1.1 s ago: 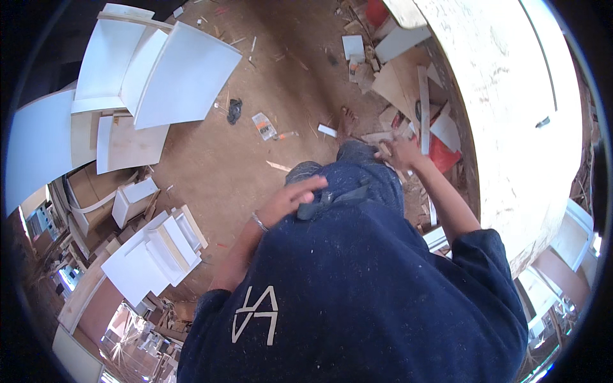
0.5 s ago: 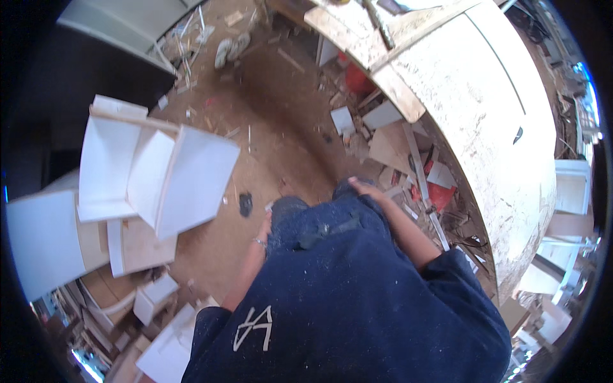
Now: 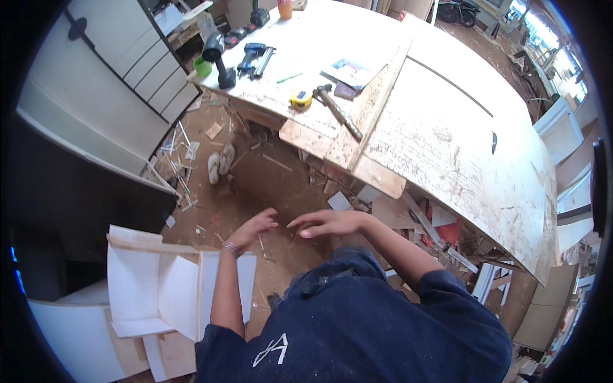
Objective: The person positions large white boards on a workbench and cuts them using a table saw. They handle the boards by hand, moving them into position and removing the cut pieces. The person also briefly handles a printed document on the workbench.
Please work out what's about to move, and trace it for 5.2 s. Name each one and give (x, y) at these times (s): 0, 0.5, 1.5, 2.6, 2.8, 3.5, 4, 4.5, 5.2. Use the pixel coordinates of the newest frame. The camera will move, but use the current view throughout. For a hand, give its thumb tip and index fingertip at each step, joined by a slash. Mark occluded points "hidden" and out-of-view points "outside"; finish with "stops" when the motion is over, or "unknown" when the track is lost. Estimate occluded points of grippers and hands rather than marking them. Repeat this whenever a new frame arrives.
left hand: (241, 208)/(270, 205) (285, 227)/(282, 221) (284, 199)/(283, 196) (400, 322)/(396, 318) (411, 329)/(406, 329) unknown
right hand: (305, 236)/(293, 230) (323, 205)/(315, 194) (178, 198)/(176, 190) (351, 350)/(346, 348) (344, 364)/(340, 363) (337, 365)/(335, 359) outside outside unknown

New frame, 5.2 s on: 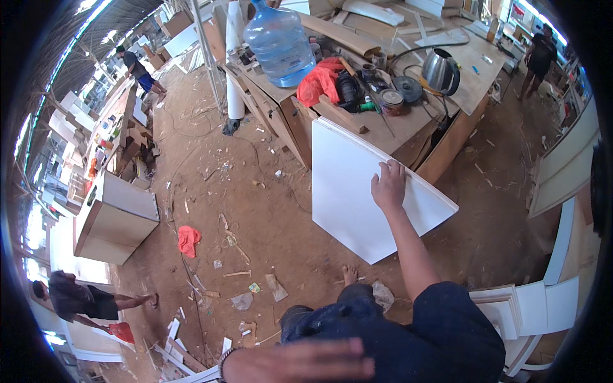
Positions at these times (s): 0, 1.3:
large white board: (369, 191) (331, 269)
left hand: outside (281, 213)/(290, 211)
right hand: (376, 178)/(381, 167) (295, 230)/(300, 222)

